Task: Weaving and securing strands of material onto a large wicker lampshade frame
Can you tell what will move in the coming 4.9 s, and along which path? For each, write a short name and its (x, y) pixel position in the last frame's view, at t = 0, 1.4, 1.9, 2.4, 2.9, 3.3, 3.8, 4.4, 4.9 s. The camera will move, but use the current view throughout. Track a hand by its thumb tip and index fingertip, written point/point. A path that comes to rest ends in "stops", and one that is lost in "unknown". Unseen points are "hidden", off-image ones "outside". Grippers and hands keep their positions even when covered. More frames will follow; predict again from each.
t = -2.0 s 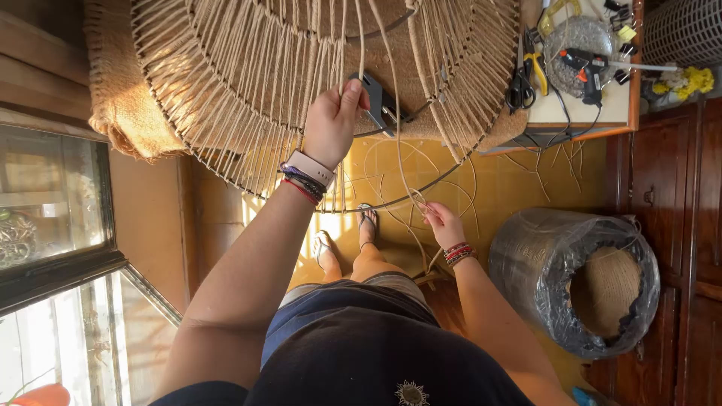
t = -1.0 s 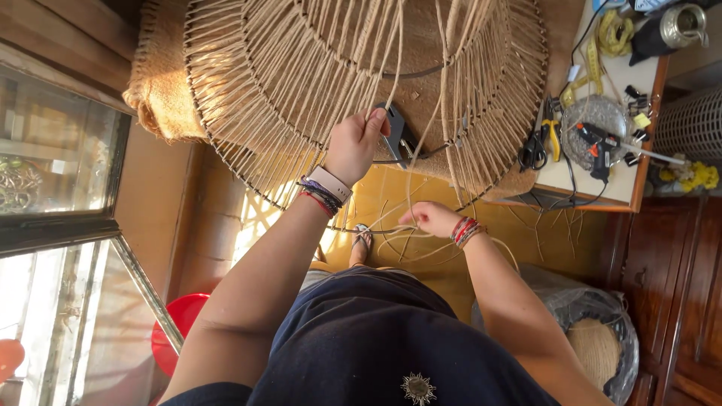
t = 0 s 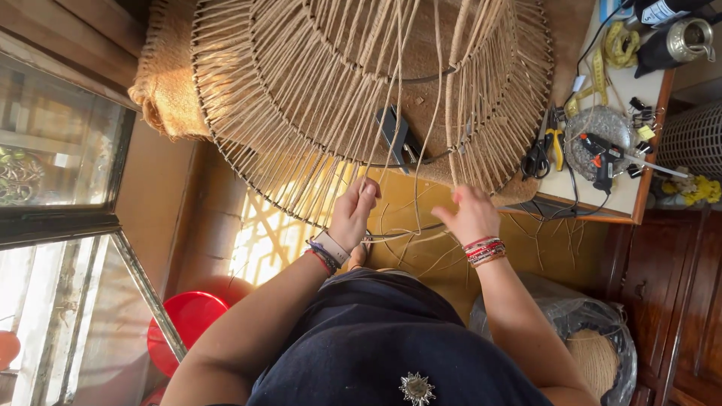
long tan paper cord strand: (415, 209) (471, 266) (560, 276) (546, 253) (490, 265) (466, 268) (474, 231) (478, 241) (476, 243)
left hand: (369, 183)/(380, 193) (392, 306)/(410, 295) (350, 292)/(359, 266) (405, 299)/(408, 294) (424, 285)/(425, 282) (439, 231)/(436, 223) (409, 268)/(402, 276) (381, 278)/(386, 265) (369, 291)/(375, 273)
right hand: (431, 207)/(452, 201) (492, 330)/(493, 314) (551, 323)/(528, 336) (542, 303)/(524, 285) (524, 299)/(506, 272) (460, 309)/(467, 302) (467, 252)/(452, 243) (472, 280)/(447, 264) (442, 290)/(422, 282)

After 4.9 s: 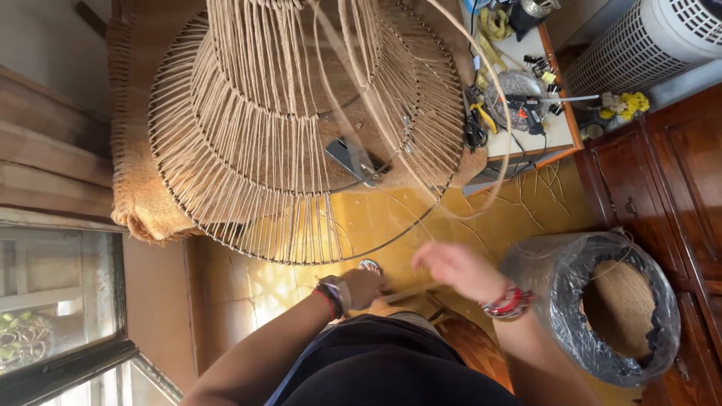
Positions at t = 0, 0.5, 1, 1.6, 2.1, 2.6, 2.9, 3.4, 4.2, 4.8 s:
long tan paper cord strand: (446, 212) (371, 239) (385, 225) (413, 216) (364, 189) (437, 79) (336, 130) outside (364, 109) (366, 165)
left hand: (379, 296)/(380, 279) (342, 238)/(359, 226) (389, 244)/(417, 259) (374, 257)/(386, 265) (382, 268)/(375, 281) (375, 271)/(380, 247) (361, 210)/(359, 177) (320, 81)/(336, 75) (372, 215)/(368, 223) (366, 228)/(386, 209)
right hand: (430, 258)/(413, 260) (435, 246)/(439, 255) (424, 278)/(424, 288) (408, 256)/(393, 249) (405, 231)/(381, 243) (411, 218)/(388, 222) (416, 244)/(416, 248) (457, 94)/(447, 94) (389, 141)/(365, 158) (395, 244)/(401, 257)

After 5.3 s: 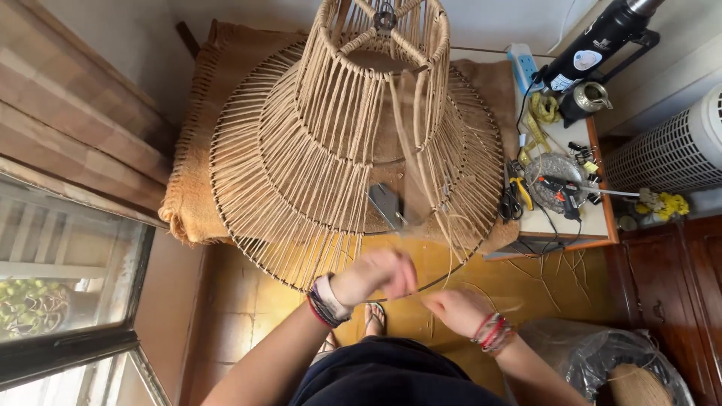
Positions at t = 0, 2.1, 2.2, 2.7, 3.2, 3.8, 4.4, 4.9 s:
long tan paper cord strand: (442, 242) (420, 239) (424, 233) (393, 244) (444, 311) (387, 121) (377, 123) (378, 164)
left hand: (396, 274)/(410, 294) (386, 305)/(389, 301) (412, 304)/(429, 281) (404, 262)/(424, 249) (373, 191)/(372, 173) (389, 154)/(404, 159) (365, 165)/(382, 173) (372, 179)/(388, 188)
right hand: (431, 299)/(436, 304) (435, 285)/(416, 279) (425, 299)/(414, 308) (426, 303)/(429, 307) (472, 298)/(470, 308) (384, 76)/(384, 71) (387, 73)/(386, 68) (389, 154)/(384, 147)

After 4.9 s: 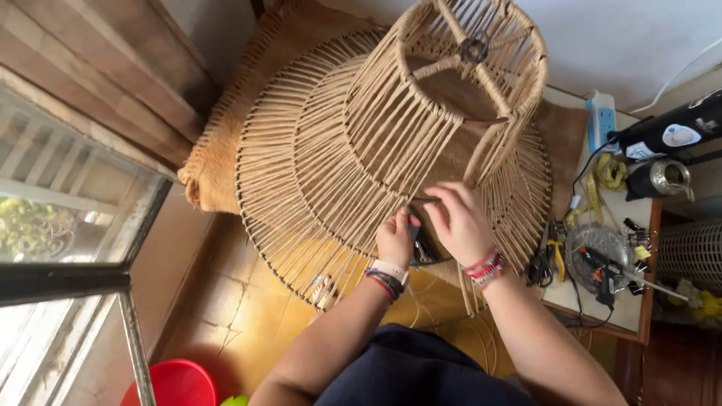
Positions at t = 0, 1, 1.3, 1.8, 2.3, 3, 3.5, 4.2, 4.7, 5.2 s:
long tan paper cord strand: (415, 194) (430, 204) (448, 287) (435, 257) (446, 276) (427, 260) (404, 308) (403, 300) (416, 324) (417, 335)
left hand: (404, 208)/(418, 223) (404, 236)/(417, 226) (394, 243)/(399, 251) (404, 268)/(390, 285) (405, 291)/(388, 307) (388, 296)/(382, 296) (386, 285)/(392, 313) (383, 304)/(362, 304) (381, 305)/(365, 304) (390, 312)/(380, 320)
right hand: (433, 197)/(429, 189) (442, 215)/(434, 213) (551, 265)/(523, 267) (416, 273)/(406, 273) (431, 297)/(413, 292) (444, 322)/(426, 318) (430, 263)/(414, 251) (441, 273)/(419, 263) (458, 285)/(436, 278) (438, 276)/(425, 243)

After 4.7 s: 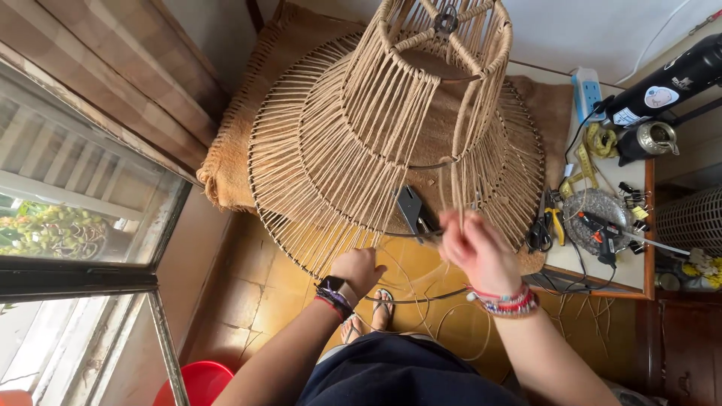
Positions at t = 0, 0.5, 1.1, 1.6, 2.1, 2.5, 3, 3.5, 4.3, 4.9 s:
long tan paper cord strand: (423, 276) (424, 283) (432, 277) (428, 289) (424, 284) (422, 289) (422, 311) (423, 285) (417, 271) (439, 280)
left hand: (391, 268)/(376, 270) (399, 271)/(391, 282) (399, 281)/(372, 273) (393, 277)/(374, 273) (385, 269)/(371, 273) (391, 277)/(374, 278) (391, 271)/(378, 262) (385, 251)/(396, 255) (379, 235)/(386, 234) (408, 240)/(406, 238)
right hand: (454, 230)/(435, 227) (435, 221)/(423, 198) (430, 203)/(440, 195) (439, 228)/(413, 227) (444, 227)/(422, 221) (447, 229)/(422, 232) (444, 244)/(425, 233) (405, 170)/(406, 166) (407, 230)/(396, 225) (400, 200)/(398, 198)

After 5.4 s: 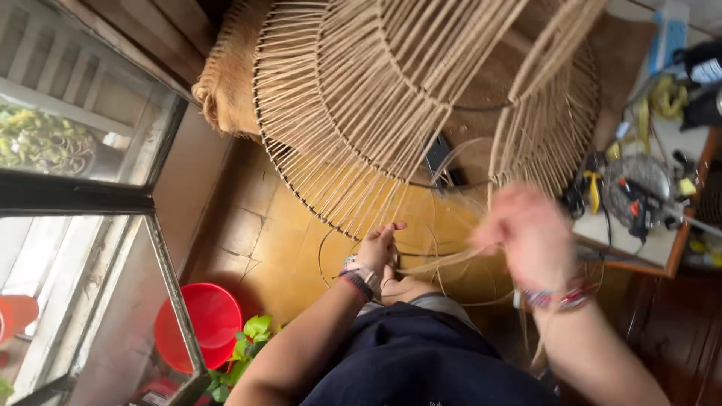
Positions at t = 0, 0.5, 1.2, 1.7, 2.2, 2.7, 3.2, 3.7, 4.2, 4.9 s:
long tan paper cord strand: (440, 262) (431, 227) (426, 226) (423, 224) (430, 222) (426, 228) (431, 235) (443, 247) (454, 192) (443, 237)
left hand: (392, 224)/(403, 226) (409, 251)/(391, 259) (410, 245)/(399, 252) (411, 249)/(399, 261) (412, 244)/(399, 259) (408, 246)/(398, 259) (403, 252)/(386, 251) (405, 259)/(386, 254) (403, 256)/(397, 255) (406, 241)/(395, 253)
right hand: (504, 206)/(489, 220) (411, 265)/(404, 264) (465, 169)/(458, 171) (415, 257)/(402, 258) (430, 245)/(414, 249) (422, 261)/(414, 269) (450, 235)/(431, 220) (471, 210)/(442, 211) (458, 241)/(441, 227) (430, 258)/(414, 260)

